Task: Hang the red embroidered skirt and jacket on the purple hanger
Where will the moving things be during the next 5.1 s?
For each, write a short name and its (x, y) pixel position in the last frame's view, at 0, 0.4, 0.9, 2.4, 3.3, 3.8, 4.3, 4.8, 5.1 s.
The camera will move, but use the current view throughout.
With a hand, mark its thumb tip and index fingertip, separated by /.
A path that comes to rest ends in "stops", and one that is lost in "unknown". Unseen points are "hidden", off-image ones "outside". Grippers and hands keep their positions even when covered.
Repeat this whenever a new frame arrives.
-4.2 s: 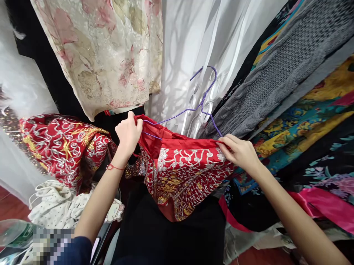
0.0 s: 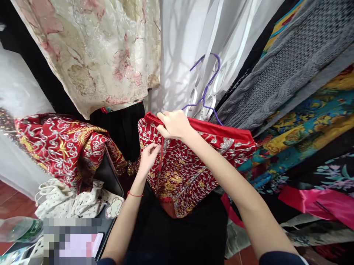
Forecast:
red embroidered skirt: (187, 166) (188, 164) (187, 166) (189, 163) (191, 163) (181, 167) (189, 154) (191, 162) (190, 163)
left hand: (160, 146)/(160, 150) (164, 141)/(163, 143) (165, 137)/(163, 144) (155, 152)/(158, 155) (158, 147)/(159, 148) (158, 149)/(156, 154) (140, 135)/(147, 138) (158, 138)/(156, 133) (160, 141)/(158, 137)
right hand: (157, 124)/(160, 119) (160, 122)/(161, 121) (163, 119)/(161, 120) (159, 141)/(160, 148) (159, 132)/(159, 138) (159, 129)/(157, 133) (161, 163)/(150, 156) (157, 130)/(160, 131) (159, 129)/(158, 136)

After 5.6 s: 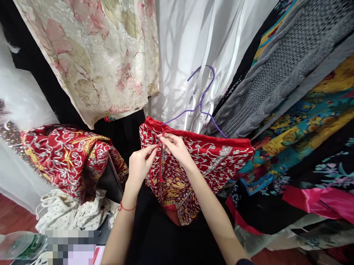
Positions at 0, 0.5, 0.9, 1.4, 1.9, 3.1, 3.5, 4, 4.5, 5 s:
red embroidered skirt: (195, 166) (195, 167) (195, 167) (194, 169) (195, 168) (183, 173) (189, 180) (184, 172) stops
left hand: (156, 150)/(157, 147) (166, 137)/(162, 138) (162, 139)/(154, 136) (159, 140)/(151, 135) (159, 140)/(153, 136) (159, 152)/(162, 146) (161, 146)/(163, 143) (161, 135)/(165, 136) (155, 136)/(154, 134) (148, 133)/(151, 133)
right hand: (161, 137)/(158, 139) (167, 143)/(166, 150) (163, 143)/(163, 149) (162, 144)/(163, 143) (167, 142)/(166, 142) (186, 167)/(190, 173) (169, 164)/(171, 160) (169, 129)/(169, 133) (161, 144)/(163, 150) (165, 146)/(165, 142)

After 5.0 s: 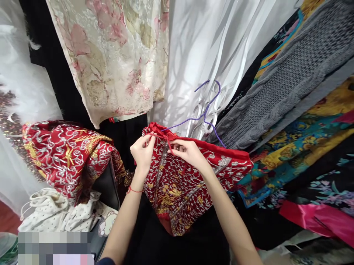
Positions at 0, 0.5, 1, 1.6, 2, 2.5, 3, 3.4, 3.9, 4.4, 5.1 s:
red embroidered skirt: (187, 180) (187, 179) (187, 180) (186, 178) (187, 179) (187, 177) (186, 177) (183, 174) (185, 175) (192, 174) (188, 181)
red and gold embroidered jacket: (69, 157) (69, 157) (69, 157) (69, 157) (69, 157) (69, 157) (69, 157) (69, 157) (69, 157) (69, 157) (40, 167)
left hand: (153, 137)/(155, 136) (175, 152)/(174, 148) (161, 134)/(160, 136) (158, 125)/(157, 119) (160, 127)/(155, 133) (157, 124)/(156, 129) (155, 128)/(153, 129) (157, 129)/(154, 133) (155, 132)/(153, 136) (148, 143)/(144, 136) (75, 166)/(81, 160)
right hand: (168, 150)/(168, 147) (172, 146)/(165, 144) (181, 137)/(179, 138) (202, 148)/(200, 141) (247, 157)/(244, 158) (245, 153)/(249, 158) (242, 143)/(241, 147) (232, 138)/(233, 146) (232, 138)/(231, 146) (222, 131)/(222, 128) (69, 137)/(62, 135)

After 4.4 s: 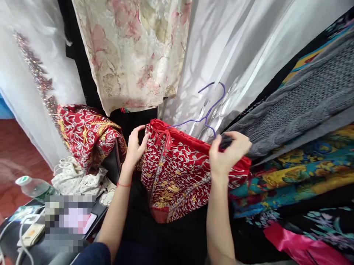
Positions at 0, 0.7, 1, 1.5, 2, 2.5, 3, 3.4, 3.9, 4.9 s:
red embroidered skirt: (185, 171) (184, 178) stops
red and gold embroidered jacket: (88, 134) (67, 138) (110, 117) (134, 152) (135, 139) (135, 159) (136, 156) (148, 138) (146, 150) (154, 149)
left hand: (148, 135)/(146, 128) (89, 143)/(95, 139) (98, 127)/(102, 129) (119, 118)/(103, 132) (126, 125)/(125, 122) (135, 124)/(131, 131) (137, 117)/(132, 126) (149, 117)/(148, 114) (169, 118)/(173, 111) (196, 119)/(182, 123)
right hand: (219, 136)/(221, 133) (85, 119)/(81, 117) (135, 92)/(133, 92) (151, 112)/(152, 112) (164, 114)/(170, 111) (146, 127)/(149, 130) (146, 113)/(150, 110) (184, 95)/(183, 94) (176, 112)/(173, 112) (199, 136)/(196, 145)

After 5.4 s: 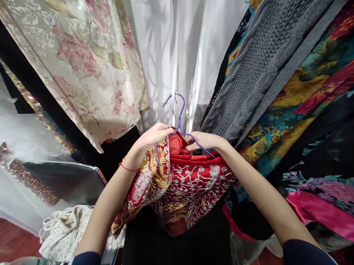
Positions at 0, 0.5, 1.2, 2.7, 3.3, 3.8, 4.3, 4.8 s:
red embroidered skirt: (191, 188) (191, 188) (191, 188) (213, 182) (176, 228) stops
red and gold embroidered jacket: (149, 175) (139, 168) (128, 173) (173, 165) (175, 175) (173, 176) (169, 168) (167, 174)
left hand: (174, 129)/(169, 137) (173, 149)/(166, 141) (131, 145)/(133, 141) (210, 151)/(208, 144) (182, 175)/(182, 182) (143, 148)/(133, 140) (128, 132)/(128, 132) (149, 160)/(131, 152)
right hand: (181, 153)/(189, 152) (216, 124)/(216, 134) (202, 153)/(201, 152) (252, 164)/(248, 163) (218, 158)/(215, 153) (198, 159)/(203, 153) (201, 138)/(202, 139) (185, 149)/(187, 136)

